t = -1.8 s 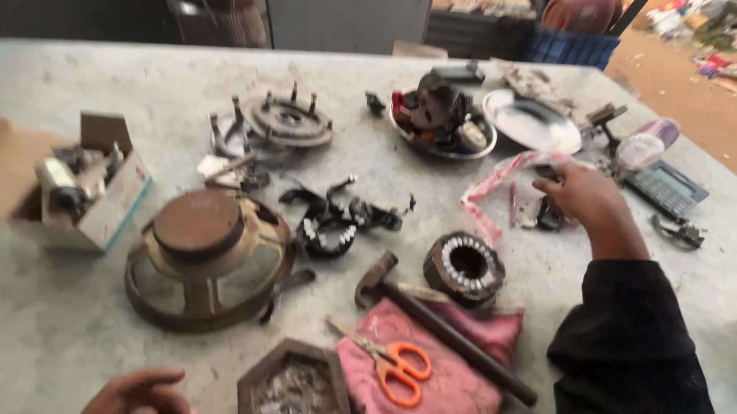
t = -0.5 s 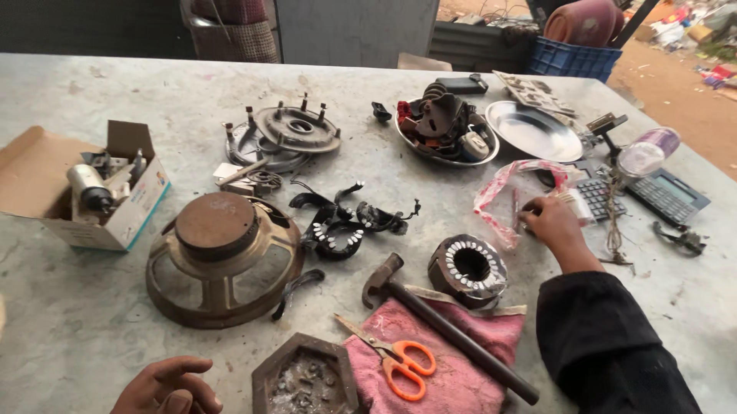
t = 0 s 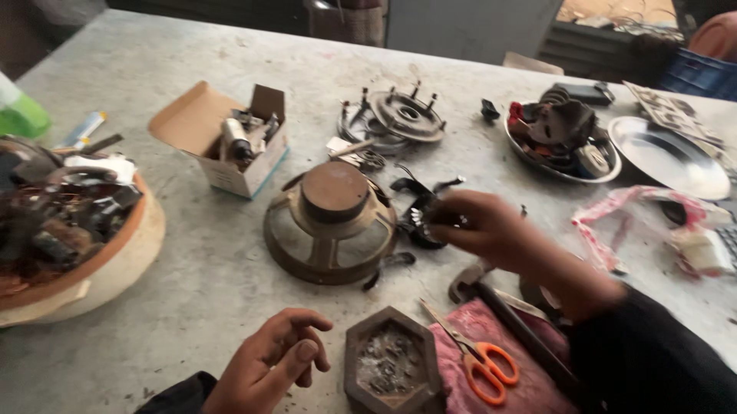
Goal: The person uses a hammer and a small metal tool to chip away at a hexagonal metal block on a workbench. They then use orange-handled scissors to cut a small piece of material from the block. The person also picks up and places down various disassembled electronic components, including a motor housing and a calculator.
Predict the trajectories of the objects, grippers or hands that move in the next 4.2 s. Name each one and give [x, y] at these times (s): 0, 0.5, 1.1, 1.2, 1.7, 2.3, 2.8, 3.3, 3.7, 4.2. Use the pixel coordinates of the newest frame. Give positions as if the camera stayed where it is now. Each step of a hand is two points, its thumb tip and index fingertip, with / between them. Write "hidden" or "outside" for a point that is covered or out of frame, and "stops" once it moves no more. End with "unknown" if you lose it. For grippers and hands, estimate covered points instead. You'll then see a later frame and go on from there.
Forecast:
small silver metal cylinder: hidden hidden [611, 279] [612, 279] [564, 278] [482, 276] hidden hidden hidden hidden
thin metal rod tool: [621, 233] [621, 233] [621, 233] [621, 233] [621, 233] [621, 233] [621, 233] [603, 229] outside outside
left hand: [304, 341]/[318, 328] [311, 354]/[324, 337] [324, 231]/[341, 206] [307, 235]/[331, 215] [300, 241]/[322, 222] [304, 240]/[329, 217] [298, 245]/[324, 220] [296, 246]/[315, 224] [285, 242]/[299, 221] [308, 222]/[316, 208]
right hand: [436, 228]/[432, 215] [600, 222]/[601, 214] [597, 278]/[602, 268] [597, 278]/[606, 273] [592, 289]/[595, 279] [499, 284]/[481, 280] [627, 179]/[671, 121] [595, 232]/[614, 237] outside outside

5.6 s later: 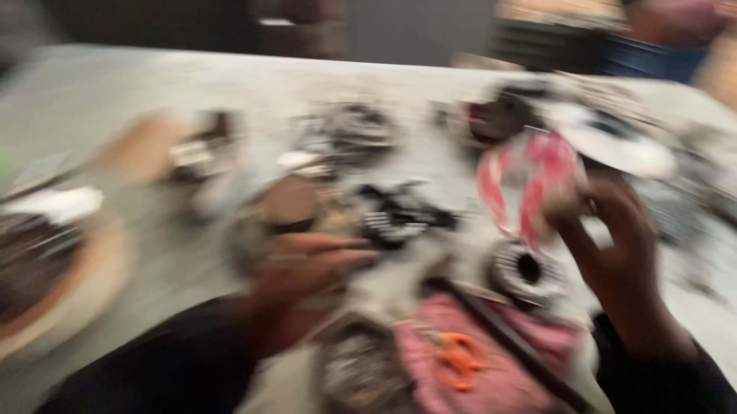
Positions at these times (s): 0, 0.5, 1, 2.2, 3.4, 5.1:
clear plastic bag with red print: [532, 184] [414, 321] [395, 321] [80, 157] hidden hidden
black calculator: [669, 207] [669, 207] [669, 207] [669, 207] [658, 206] [502, 202]
black calculator with large display: outside outside outside outside outside [643, 234]
left hand: [352, 307]/[356, 258] [416, 401]/[407, 289] [405, 385]/[400, 313] [211, 132]/[181, 77] [269, 326]/[259, 271] [292, 293]/[276, 267]
right hand: [551, 220]/[564, 209] [446, 313]/[449, 261] [419, 342]/[471, 263] [410, 323]/[405, 288] [635, 228]/[658, 205] [621, 247]/[624, 231]

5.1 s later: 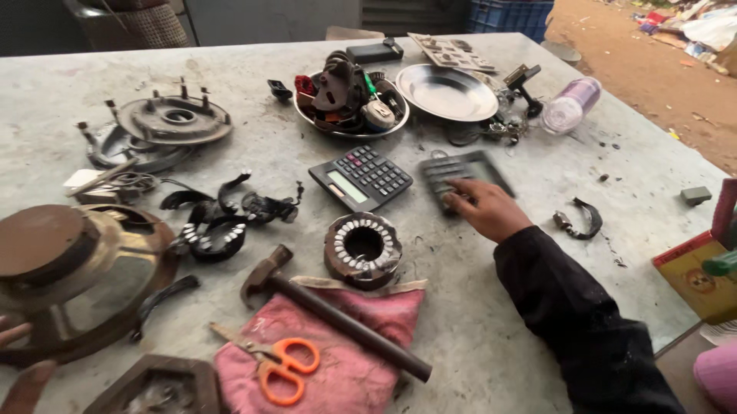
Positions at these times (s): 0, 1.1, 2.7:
black calculator with large display: [466, 178] [434, 189] [434, 189]
left hand: [91, 344]/[57, 318] [62, 364]/[38, 329] [86, 322]/[73, 275]
right hand: [449, 196]/[453, 179] [249, 209]/[247, 202] [304, 219]/[290, 193]

